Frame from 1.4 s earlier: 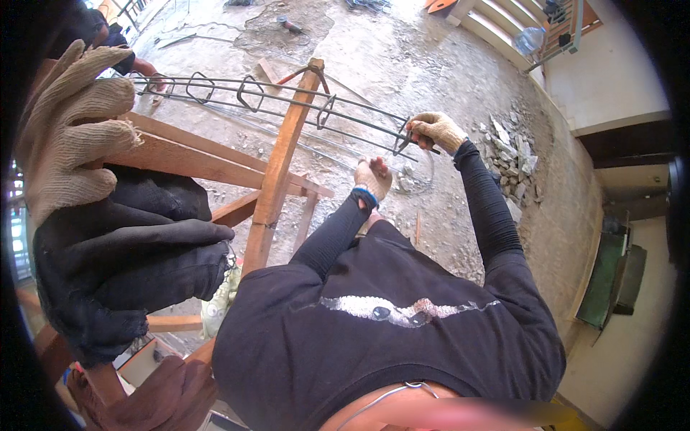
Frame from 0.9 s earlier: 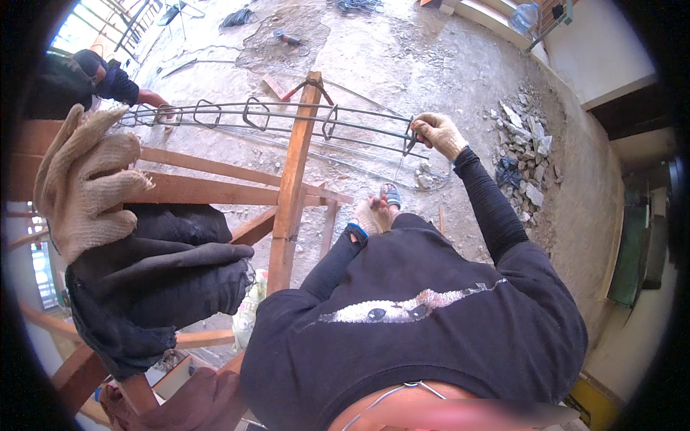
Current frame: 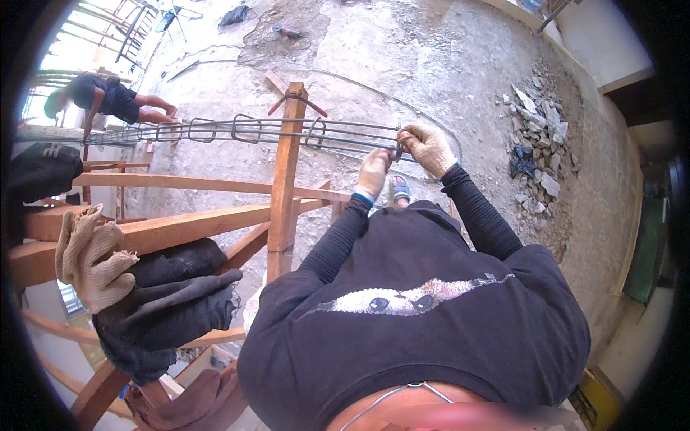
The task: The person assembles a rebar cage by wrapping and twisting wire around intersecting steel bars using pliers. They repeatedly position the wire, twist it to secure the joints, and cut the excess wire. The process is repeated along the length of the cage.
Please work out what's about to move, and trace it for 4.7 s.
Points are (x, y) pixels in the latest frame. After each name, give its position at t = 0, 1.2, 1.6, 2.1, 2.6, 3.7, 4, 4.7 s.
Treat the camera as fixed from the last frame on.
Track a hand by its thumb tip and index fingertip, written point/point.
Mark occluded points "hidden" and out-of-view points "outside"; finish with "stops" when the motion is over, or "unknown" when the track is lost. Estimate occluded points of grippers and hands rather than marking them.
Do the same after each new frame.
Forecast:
left hand: (386, 152)/(392, 156) (395, 140)/(391, 141) (396, 142)/(395, 143) (392, 148)/(392, 147) (389, 144)/(392, 143) (388, 153)/(389, 158) (389, 163)/(386, 166) (387, 162)/(385, 163)
right hand: (404, 139)/(400, 137) (416, 147)/(418, 143) (409, 145)/(414, 142) (412, 144)/(420, 144) (421, 174)/(425, 165) (402, 154)/(403, 150) (403, 161)/(403, 156) (402, 165)/(402, 152)

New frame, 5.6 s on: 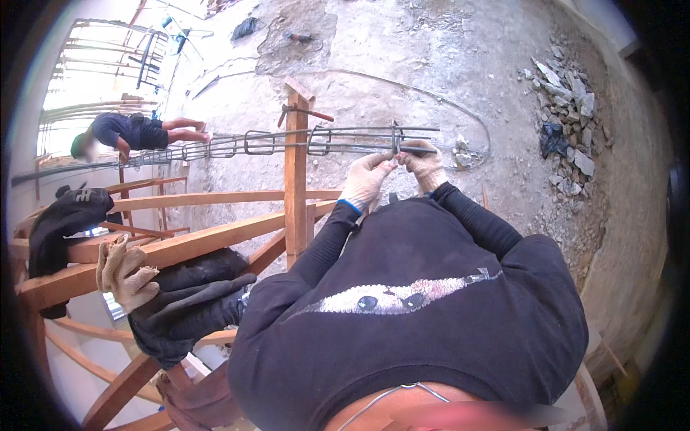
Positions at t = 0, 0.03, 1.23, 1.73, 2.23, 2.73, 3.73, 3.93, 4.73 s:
right hand: (400, 154)/(401, 146) (399, 154)/(400, 147) (413, 134)/(418, 128) (408, 136)/(415, 129) (408, 138)/(413, 136) (409, 145)/(413, 142) (411, 140)/(408, 138) (419, 142)/(415, 133) (408, 156)/(406, 156)

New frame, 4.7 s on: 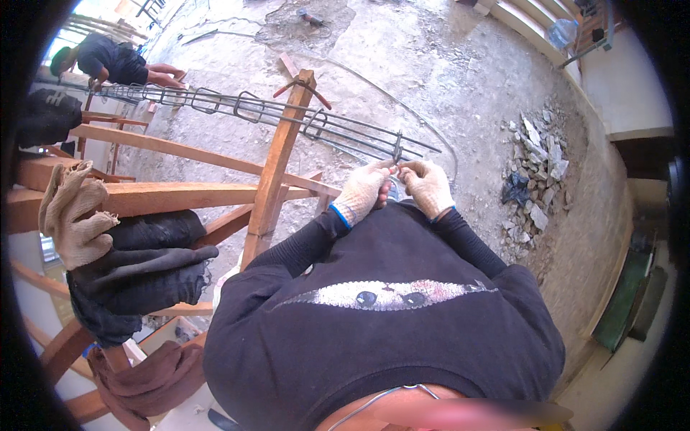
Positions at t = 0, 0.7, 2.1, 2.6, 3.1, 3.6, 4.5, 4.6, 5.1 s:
piece of thin tie wire: (396, 166) (393, 163) (395, 154) (390, 152) (386, 150) (389, 159) (389, 155) (393, 160) (393, 160)
left hand: (386, 170)/(394, 166) (404, 201)/(403, 201) (399, 164)/(388, 166) (383, 182)/(381, 170) (382, 141)/(387, 167) (372, 149)/(383, 164) (372, 162)/(364, 158) (359, 164)/(353, 157) (317, 201)/(312, 194)
right hand: (402, 170)/(399, 170) (403, 168)/(390, 167) (399, 149)/(394, 157) (364, 157)/(378, 165) (397, 138)/(391, 139) (394, 168)/(392, 149) (385, 138)/(384, 129) (359, 115)/(360, 108) (312, 104)/(314, 98)

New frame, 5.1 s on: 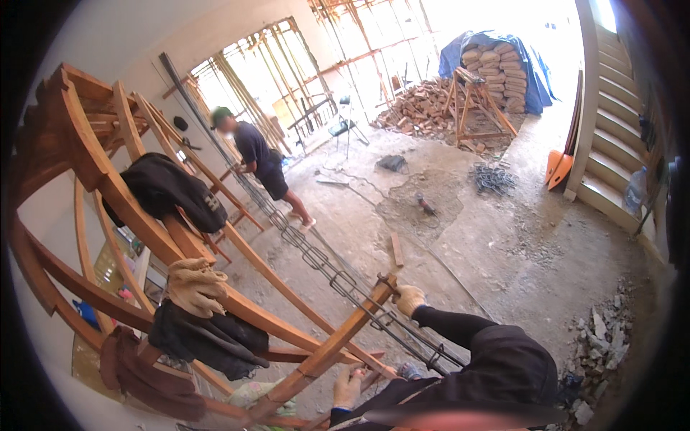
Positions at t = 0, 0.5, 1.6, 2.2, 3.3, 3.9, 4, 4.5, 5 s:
red-handled pliers: (389, 288) (386, 276) (409, 420) (414, 410) (403, 397) (406, 392) (409, 390) (407, 385) (396, 381)
left hand: (360, 373)/(360, 366) (344, 335)/(314, 310) (407, 430)/outside (391, 361)/(398, 365) (386, 385)/(393, 385) (384, 383)/(389, 386) (383, 384)/(385, 387) (379, 388)/(380, 378) (380, 398)/(381, 394)
right hand: (392, 299)/(395, 294) (402, 288)/(397, 280) (425, 419)/(431, 411) (430, 404)/(424, 390) (416, 383)/(407, 377) (422, 378)/(412, 375) (422, 377)/(415, 374) (425, 364)/(412, 372) (416, 360)/(410, 363)

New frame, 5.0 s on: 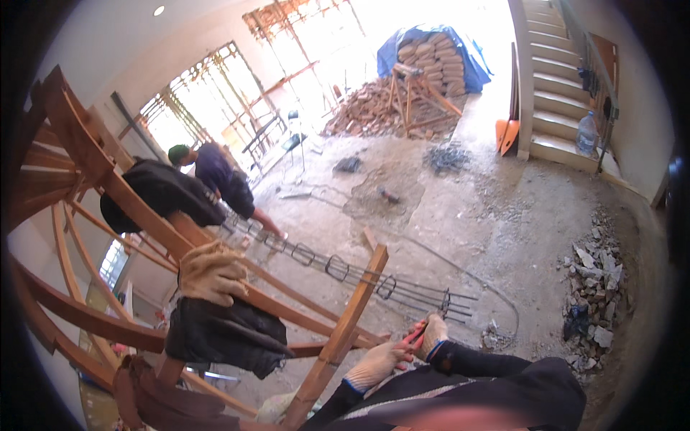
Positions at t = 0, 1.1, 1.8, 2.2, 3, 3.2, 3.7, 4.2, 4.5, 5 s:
red-handled pliers: (419, 332) (430, 331) (411, 332) (415, 325) (413, 334) (418, 330) (410, 335) (407, 339) stops
left hand: (411, 349)/(409, 350) (420, 336)/(422, 345) (403, 349)/(387, 338) (407, 339)/(399, 349) (409, 353)/(397, 349) (408, 342)/(409, 348) (407, 360)/(391, 348) (404, 350)/(401, 354) (409, 363)/(396, 355) (410, 365)/(399, 356)
right hand: (427, 316)/(423, 321) (434, 307)/(430, 314) (419, 308)/(417, 313) (425, 303)/(416, 311) (421, 306)/(419, 314) (428, 304)/(424, 312) (422, 303)/(418, 313) (422, 304)/(420, 316) (418, 309)/(417, 318) (417, 307)/(416, 316)

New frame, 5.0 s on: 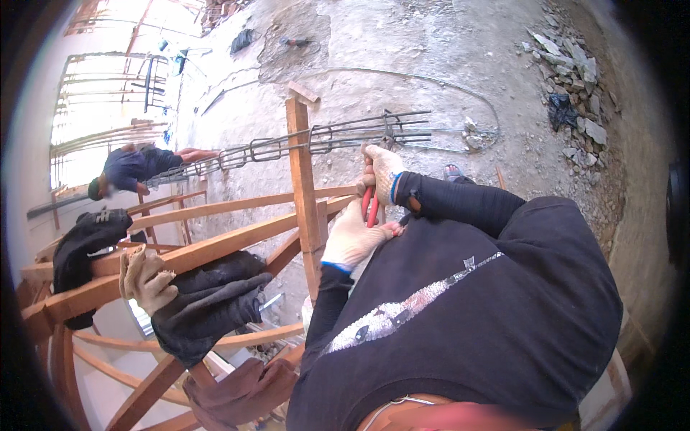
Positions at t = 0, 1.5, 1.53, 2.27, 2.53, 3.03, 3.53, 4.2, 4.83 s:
left hand: (389, 222)/(375, 213) (389, 213)/(373, 203) (395, 217)/(375, 204) (390, 215)/(390, 211) (393, 213)/(380, 205) (393, 214)/(387, 212) (393, 207)/(391, 206) (394, 213)/(384, 208) (386, 209)/(389, 212)
right hand: (364, 146)/(368, 158) (376, 170)/(368, 163) (375, 165)/(370, 161) (369, 147)/(374, 157) (369, 148)/(370, 157) (370, 143)/(370, 154) (372, 143)/(373, 154) (368, 144)/(372, 155) (370, 148)/(370, 156)

